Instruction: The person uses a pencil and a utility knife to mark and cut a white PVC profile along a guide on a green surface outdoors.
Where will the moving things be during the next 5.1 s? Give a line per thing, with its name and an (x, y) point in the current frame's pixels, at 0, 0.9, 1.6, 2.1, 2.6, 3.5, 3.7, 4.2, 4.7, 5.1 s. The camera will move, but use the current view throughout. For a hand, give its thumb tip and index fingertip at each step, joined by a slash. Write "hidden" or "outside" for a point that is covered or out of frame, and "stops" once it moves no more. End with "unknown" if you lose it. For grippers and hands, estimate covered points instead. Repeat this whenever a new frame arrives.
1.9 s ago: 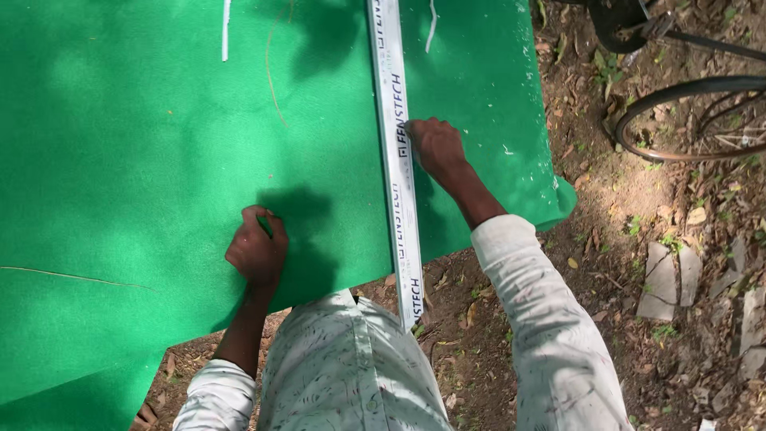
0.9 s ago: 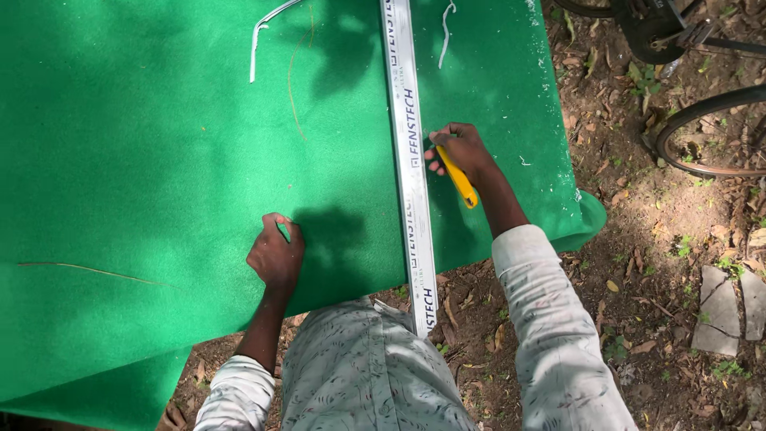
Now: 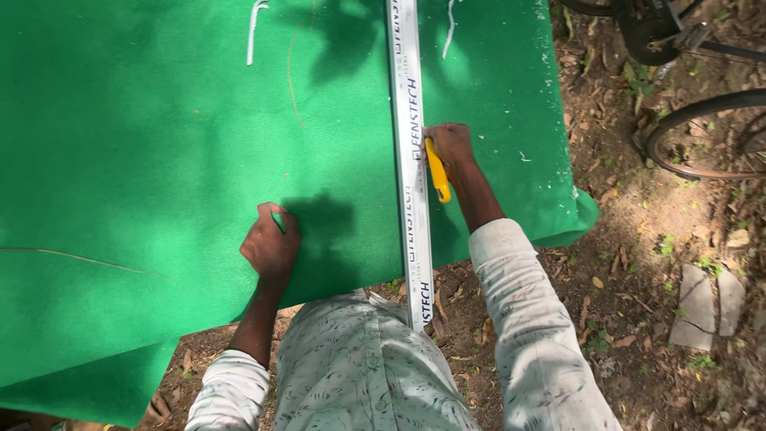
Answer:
yellow utility knife: (437, 169) (433, 182) (458, 317) (459, 263) (494, 159) (480, 157) (487, 161) (487, 177) (482, 196) (453, 241)
left hand: (282, 210)/(274, 212) (282, 210)/(273, 210) (308, 207)/(302, 206) (410, 228)/(395, 229) (409, 226)/(394, 228) (408, 229)/(393, 232) stops
right hand: (425, 128)/(428, 134) (423, 142)/(427, 150) (468, 262)/(457, 275) (464, 219)/(460, 231) (431, 128)/(433, 126) (431, 130)/(434, 134) (433, 133)/(435, 136) (430, 140)/(433, 144) (430, 160)/(433, 161) (442, 230)/(441, 226)

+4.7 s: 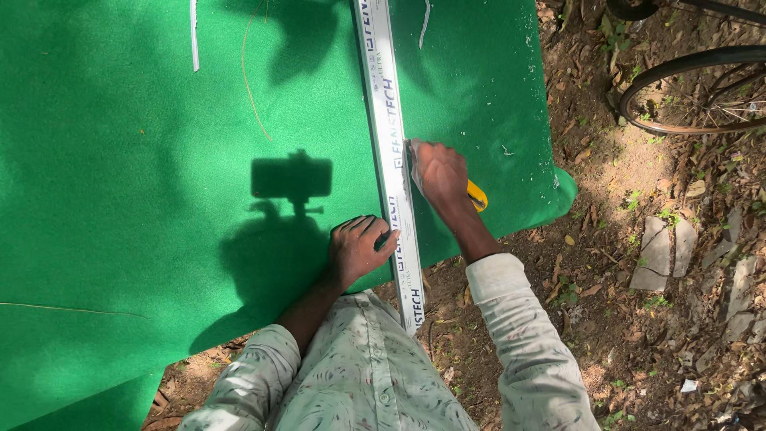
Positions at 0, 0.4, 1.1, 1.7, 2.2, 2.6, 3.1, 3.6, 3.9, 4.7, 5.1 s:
yellow utility knife: (472, 192) (442, 239) (436, 321) (438, 297) (444, 306) (435, 319) (434, 317) (437, 327) (438, 319) (471, 247) (491, 204)
left hand: (396, 233)/(381, 236) (397, 236)/(382, 237) (392, 222)/(378, 230) (390, 221)/(379, 228) (391, 223)/(379, 230) (388, 223)/(375, 230) (388, 223)/(377, 233) (392, 222)/(379, 231) (393, 219)/(381, 228) (405, 219)/(392, 224) (408, 217)/(393, 224)
right hand: (417, 154)/(420, 154) (431, 229)/(430, 223) (463, 305)/(447, 301) (437, 303)/(441, 281) (437, 312)/(438, 295) (431, 327)/(429, 312) (429, 322)/(428, 311) (433, 326)/(437, 313) (432, 322)/(437, 310) (467, 237)/(466, 228) (438, 174)/(427, 158)

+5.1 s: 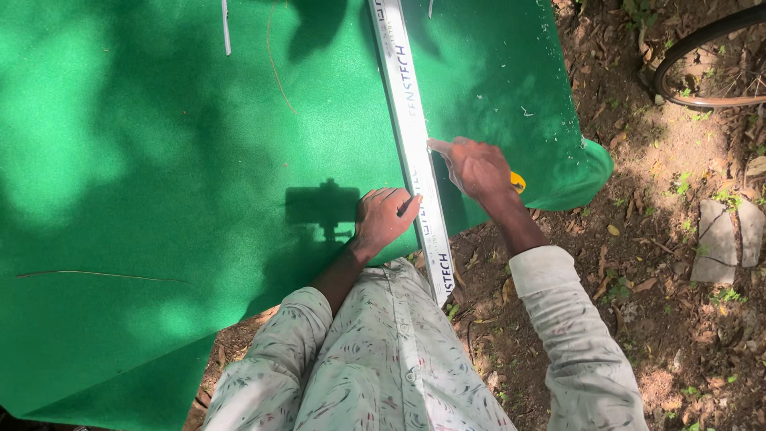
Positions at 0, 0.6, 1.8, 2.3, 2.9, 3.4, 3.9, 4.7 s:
yellow utility knife: (507, 177) (495, 147) (474, 223) (455, 268) (454, 269) (450, 260) (448, 257) (452, 251)
long white PVC profile with printed lettering: (412, 138) (412, 138) (412, 138) (450, 105) (437, 71) (434, 64) (426, 52) (440, 60)
left hand: (420, 199)/(405, 209) (421, 199)/(404, 209) (417, 191)/(404, 192) (423, 69)/(422, 70) (411, 50)/(411, 52) (420, 58)/(417, 57) (411, 37)/(417, 37) outside
right hand: (447, 152)/(434, 137) (440, 144)/(438, 144) (464, 216)/(479, 195) (457, 248)/(457, 242) (456, 252)/(451, 253) (452, 246)/(447, 245) (449, 243)/(444, 244) (453, 240)/(444, 241)

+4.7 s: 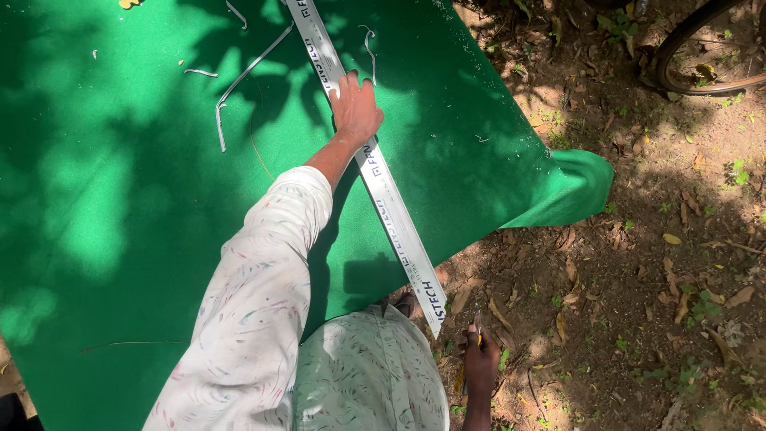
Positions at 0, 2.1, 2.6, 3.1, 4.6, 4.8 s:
yellow utility knife: (475, 342) hidden hidden hidden (442, 347) (434, 344)
long white PVC profile with printed lettering: (369, 159) (330, 85) (308, 63) (320, 82) (382, 207) (382, 209)
left hand: (374, 114)/(368, 95) (375, 136)/(337, 130) (364, 141)/(331, 137) (367, 142)/(332, 138) (383, 167)/(349, 160) (384, 168)/(350, 160)

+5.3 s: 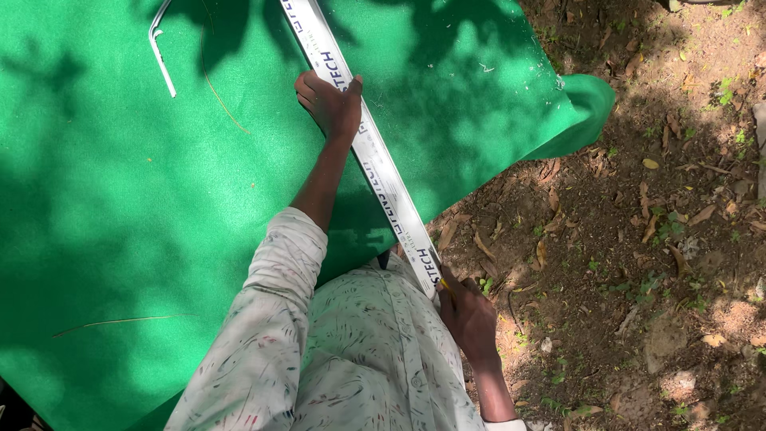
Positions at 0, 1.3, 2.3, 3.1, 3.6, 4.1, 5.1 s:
yellow utility knife: (444, 284) (461, 323) (458, 335) (460, 338) (452, 337) (465, 326) (442, 258)
long white PVC profile with printed lettering: (365, 139) (375, 151) (381, 161) stops
left hand: (359, 80)/(317, 72) (368, 91)/(325, 82) (373, 95)/(330, 87) (376, 100)/(333, 89) (373, 101)/(331, 90) (375, 98)/(333, 88) (366, 94)/(324, 87)
right hand: (441, 289)/(445, 267) (443, 266)/(443, 285) (450, 269)/(453, 289) (445, 279)/(451, 300) (442, 277)/(451, 304) (450, 266)/(454, 289) (424, 234)/(435, 252)

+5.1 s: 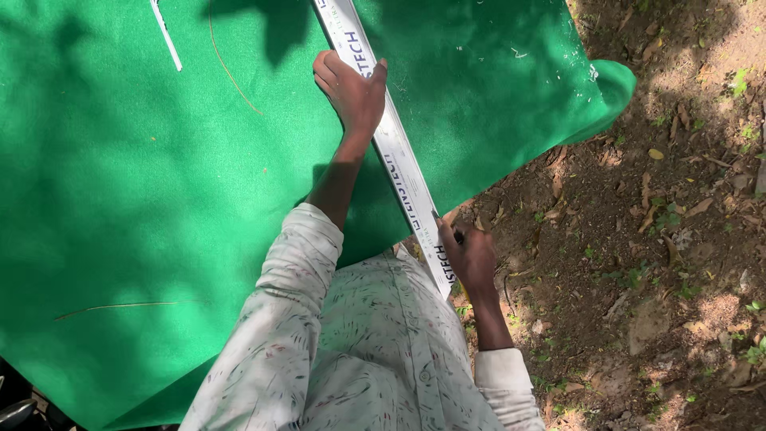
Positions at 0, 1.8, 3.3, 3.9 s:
yellow utility knife: (455, 245) hidden outside outside
long white PVC profile with printed lettering: (391, 139) outside stops
left hand: (383, 63)/(337, 51) (383, 67)/(360, 54) outside outside
right hand: (439, 221)/(446, 238) (496, 182)/(483, 181) outside outside

